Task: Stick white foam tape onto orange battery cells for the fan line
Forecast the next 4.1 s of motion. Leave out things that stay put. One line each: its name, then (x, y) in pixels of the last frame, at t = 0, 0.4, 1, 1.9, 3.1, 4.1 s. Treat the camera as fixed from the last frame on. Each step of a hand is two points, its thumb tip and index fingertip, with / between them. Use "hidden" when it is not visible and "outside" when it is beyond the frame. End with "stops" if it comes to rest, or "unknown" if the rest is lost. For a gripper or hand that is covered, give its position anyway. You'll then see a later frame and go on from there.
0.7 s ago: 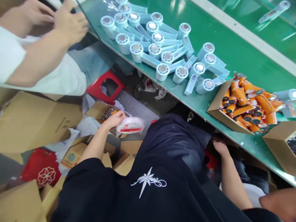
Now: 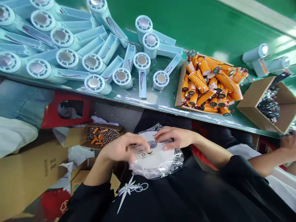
white foam tape roll: (154, 154) (156, 154) (152, 153) (152, 134) (153, 131) (62, 129)
clear plastic wrapper: (156, 158) (159, 158) (156, 157) (154, 142) (147, 144) (117, 111)
left hand: (141, 164)/(150, 153) (151, 142)/(150, 147) (150, 144)/(148, 142) (146, 139)/(149, 135) (149, 138)/(150, 134) (48, 148)/(55, 126)
right hand: (164, 151)/(157, 146) (160, 144)/(155, 141) (155, 140)/(157, 144) (157, 138)/(154, 137) (155, 156)/(149, 158) (132, 115)/(127, 108)

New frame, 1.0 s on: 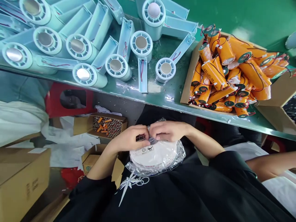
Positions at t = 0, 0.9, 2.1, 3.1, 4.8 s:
white foam tape roll: (153, 152) (153, 131) (154, 128) (59, 123) (132, 118)
clear plastic wrapper: (156, 155) (155, 140) (147, 142) (117, 103) hidden
left hand: (151, 141)/(149, 139) (146, 137)/(150, 133) (150, 135)/(152, 130) (45, 144)/(52, 119) (117, 136)/(115, 134)
right hand: (156, 138)/(158, 142) (159, 136)/(155, 134) (155, 156)/(149, 158) (133, 108)/(128, 100) (138, 119)/(136, 110)

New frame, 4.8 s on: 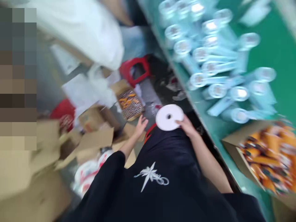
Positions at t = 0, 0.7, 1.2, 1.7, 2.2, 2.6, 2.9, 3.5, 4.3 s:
white foam tape roll: (169, 117) (203, 151) (198, 147) (206, 151) (216, 155) (208, 150) stops
left hand: (148, 118)/(143, 115) (213, 135)/(209, 123) unknown
right hand: (175, 122)/(175, 115) (227, 173)/(227, 141) (199, 154)/(198, 142) (229, 158)/(223, 148) (228, 159)/(221, 153) (225, 163)/(220, 161) (224, 163)/(220, 162) stops

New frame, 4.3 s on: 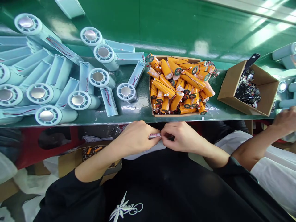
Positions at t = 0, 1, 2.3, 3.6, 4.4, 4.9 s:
white foam tape roll: (143, 147) (146, 144) (147, 145) (126, 142) (160, 133) (169, 133)
orange battery cell: hidden hidden hidden hidden (291, 51) (223, 87)
left hand: (159, 136)/(151, 144) (158, 135)/(151, 142) (159, 136)/(152, 143) (107, 135)/(112, 127) (159, 123)/(161, 115) (177, 121)/(176, 112)
right hand: (164, 137)/(163, 140) (164, 135)/(162, 139) (166, 138)/(165, 140) (208, 108)/(211, 102) outside (235, 112)/(247, 122)

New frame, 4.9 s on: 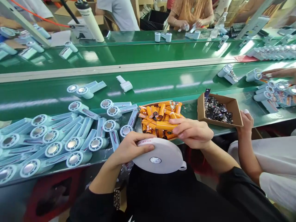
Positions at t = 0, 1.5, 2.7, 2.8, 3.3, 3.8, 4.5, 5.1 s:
white foam tape roll: (157, 157) (149, 177) (144, 117) stops
orange battery cell: (166, 125) hidden (159, 72) (160, 78) (163, 81) (165, 84) hidden hidden
light blue fan housing: (124, 84) (124, 84) (153, 86) (154, 86) (156, 87) (161, 85) (162, 86) (166, 81)
left hand: (155, 147)/(157, 140) (147, 158)/(147, 152) (148, 92)/(152, 91) (149, 91)/(152, 91) (156, 92)/(155, 90) (159, 87)/(159, 86) (162, 82)/(162, 81) (157, 102)/(160, 91)
right hand: (178, 135)/(178, 140) outside/(290, 110) (159, 79)/(158, 72) (159, 84)/(158, 77) (162, 91)/(156, 90) (163, 91)/(160, 87) (166, 89)/(165, 88) (168, 87)/(167, 86)

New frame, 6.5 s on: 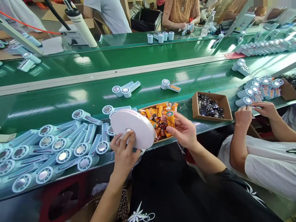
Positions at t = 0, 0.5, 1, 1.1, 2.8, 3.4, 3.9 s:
white foam tape roll: (132, 129) (130, 127) (157, 128) (154, 130) stops
orange battery cell: (170, 122) (161, 124) (190, 93) (187, 90) (154, 85) (155, 89) hidden
light blue fan housing: (130, 89) (130, 89) (130, 89) (137, 85) (145, 90) (150, 88) (151, 87)
left hand: (135, 143)/(135, 133) (131, 143)/(137, 131) (154, 133)/(158, 117) (147, 89)/(147, 90) (150, 94)/(149, 90) (149, 88)/(150, 88) (154, 86)/(152, 86)
right hand: (167, 129)/(167, 114) (158, 131)/(156, 122) (191, 93)/(197, 81) (182, 95)/(189, 82) (154, 89)/(153, 85) (155, 90)/(153, 88) (156, 91)/(152, 90)

